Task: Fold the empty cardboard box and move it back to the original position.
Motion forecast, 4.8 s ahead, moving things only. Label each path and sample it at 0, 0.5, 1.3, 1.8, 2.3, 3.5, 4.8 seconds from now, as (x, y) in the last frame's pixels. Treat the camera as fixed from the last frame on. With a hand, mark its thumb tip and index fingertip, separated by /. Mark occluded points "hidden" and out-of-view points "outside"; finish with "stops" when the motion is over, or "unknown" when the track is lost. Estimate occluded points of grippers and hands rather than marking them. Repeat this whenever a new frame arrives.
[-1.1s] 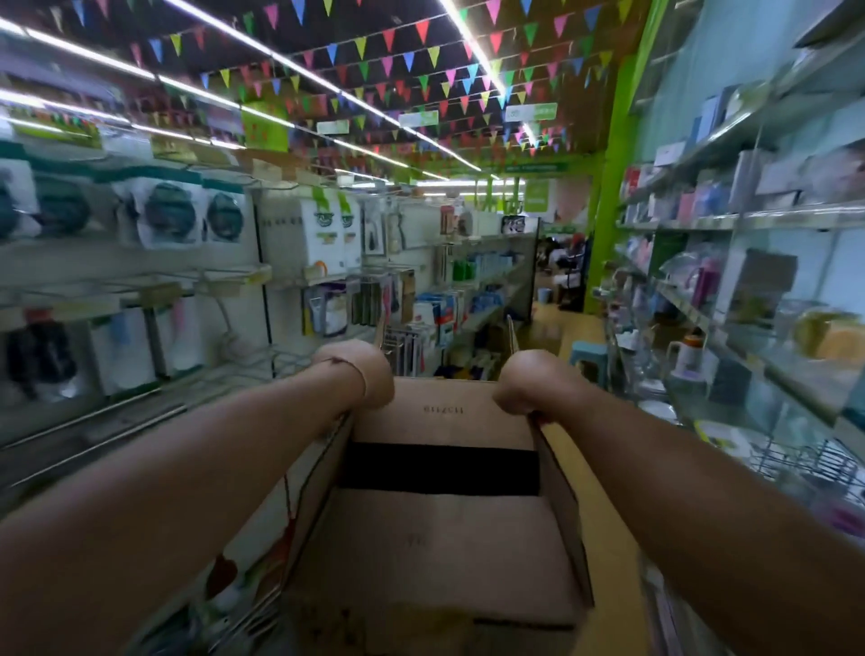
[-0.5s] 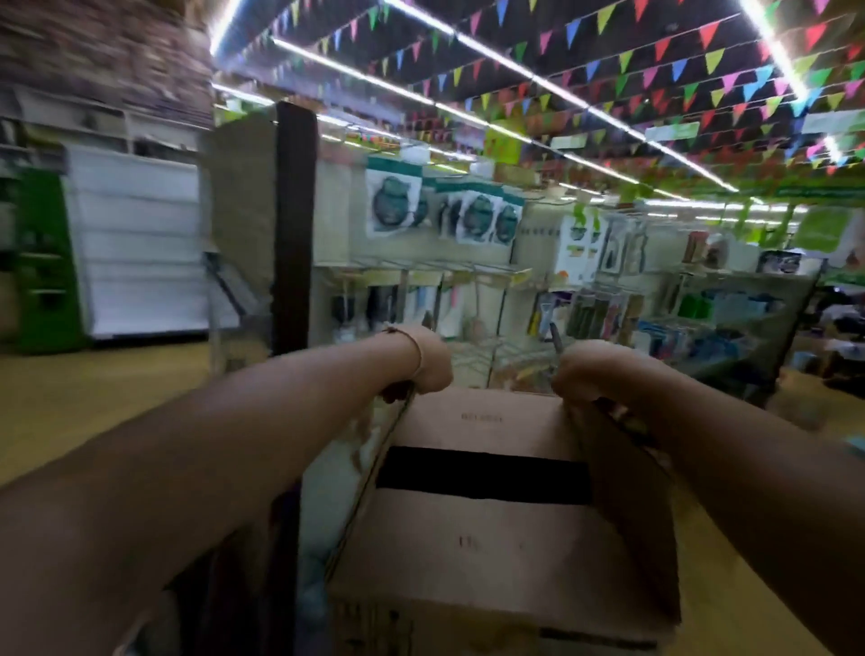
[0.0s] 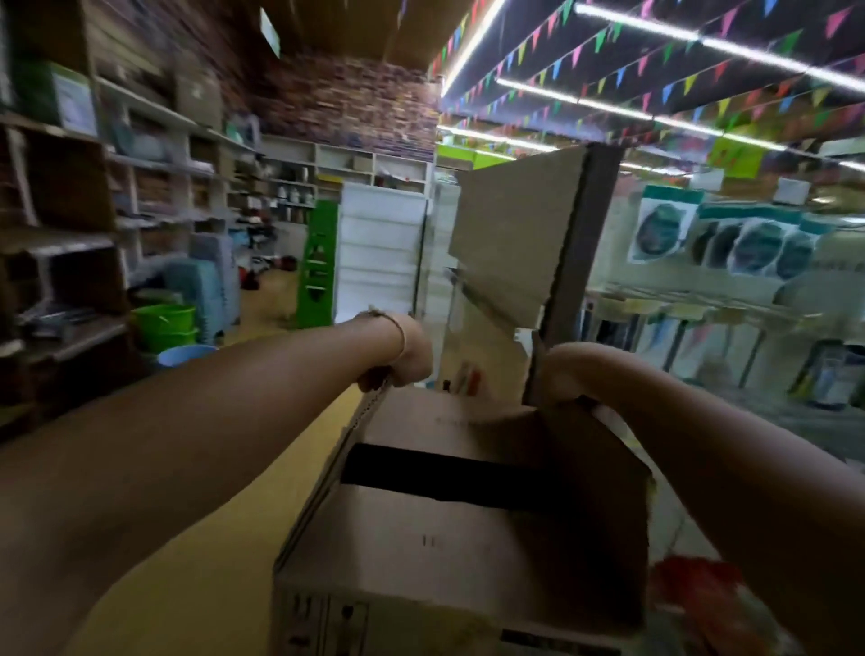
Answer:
brown cardboard box: (459, 521) (197, 495) (71, 439) (102, 358) (98, 339) (160, 291) (207, 269)
left hand: (394, 366)/(376, 384) (115, 340)/(97, 360) outside (24, 273)/(13, 275) (43, 261)/(33, 270) (134, 238)/(131, 243) (192, 233)/(190, 236)
right hand: (552, 397)/(553, 404) (305, 354)/(310, 368) (157, 317)/(168, 325) (169, 279)/(175, 288) (158, 271)/(162, 278) (205, 253)/(209, 255) (243, 244)/(243, 246)

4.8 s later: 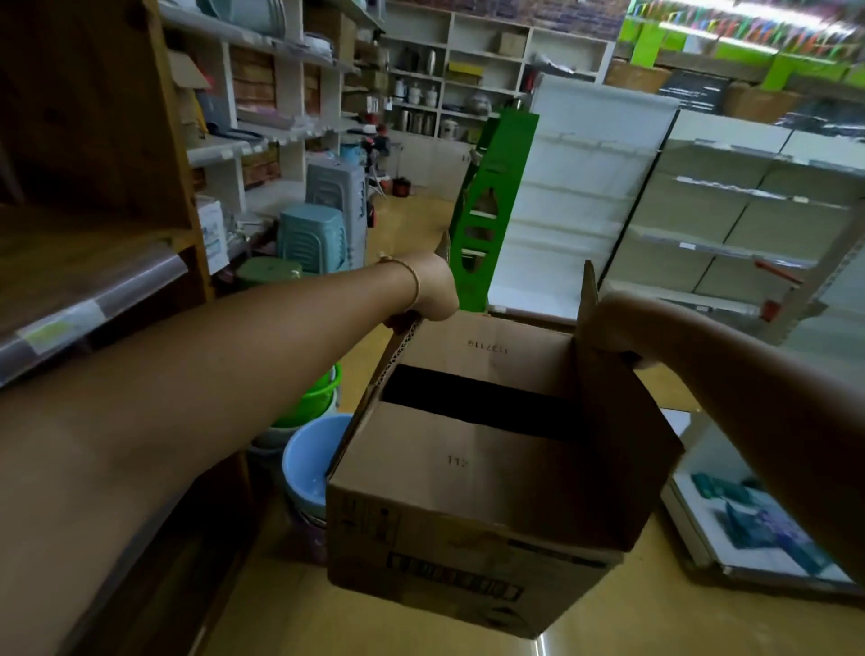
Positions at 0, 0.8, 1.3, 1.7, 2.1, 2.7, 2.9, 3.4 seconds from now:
brown cardboard box: (487, 460) (460, 543) (397, 578) (353, 613) (316, 602) (308, 613) (308, 614) (305, 630)
left hand: (430, 298)/(425, 313) (433, 471)/(430, 477) (371, 550)/(368, 555) (320, 604)/(318, 604) (286, 606)/(284, 609) (284, 619)/(283, 631) (296, 621)/(287, 628) (299, 652)/(294, 617)
right hand: (599, 344)/(598, 350) (506, 491)/(509, 493) (444, 557)/(442, 559) (398, 606)/(393, 611) (358, 602)/(352, 606) (337, 614)/(335, 623) (308, 614)/(322, 626) outside/(324, 614)

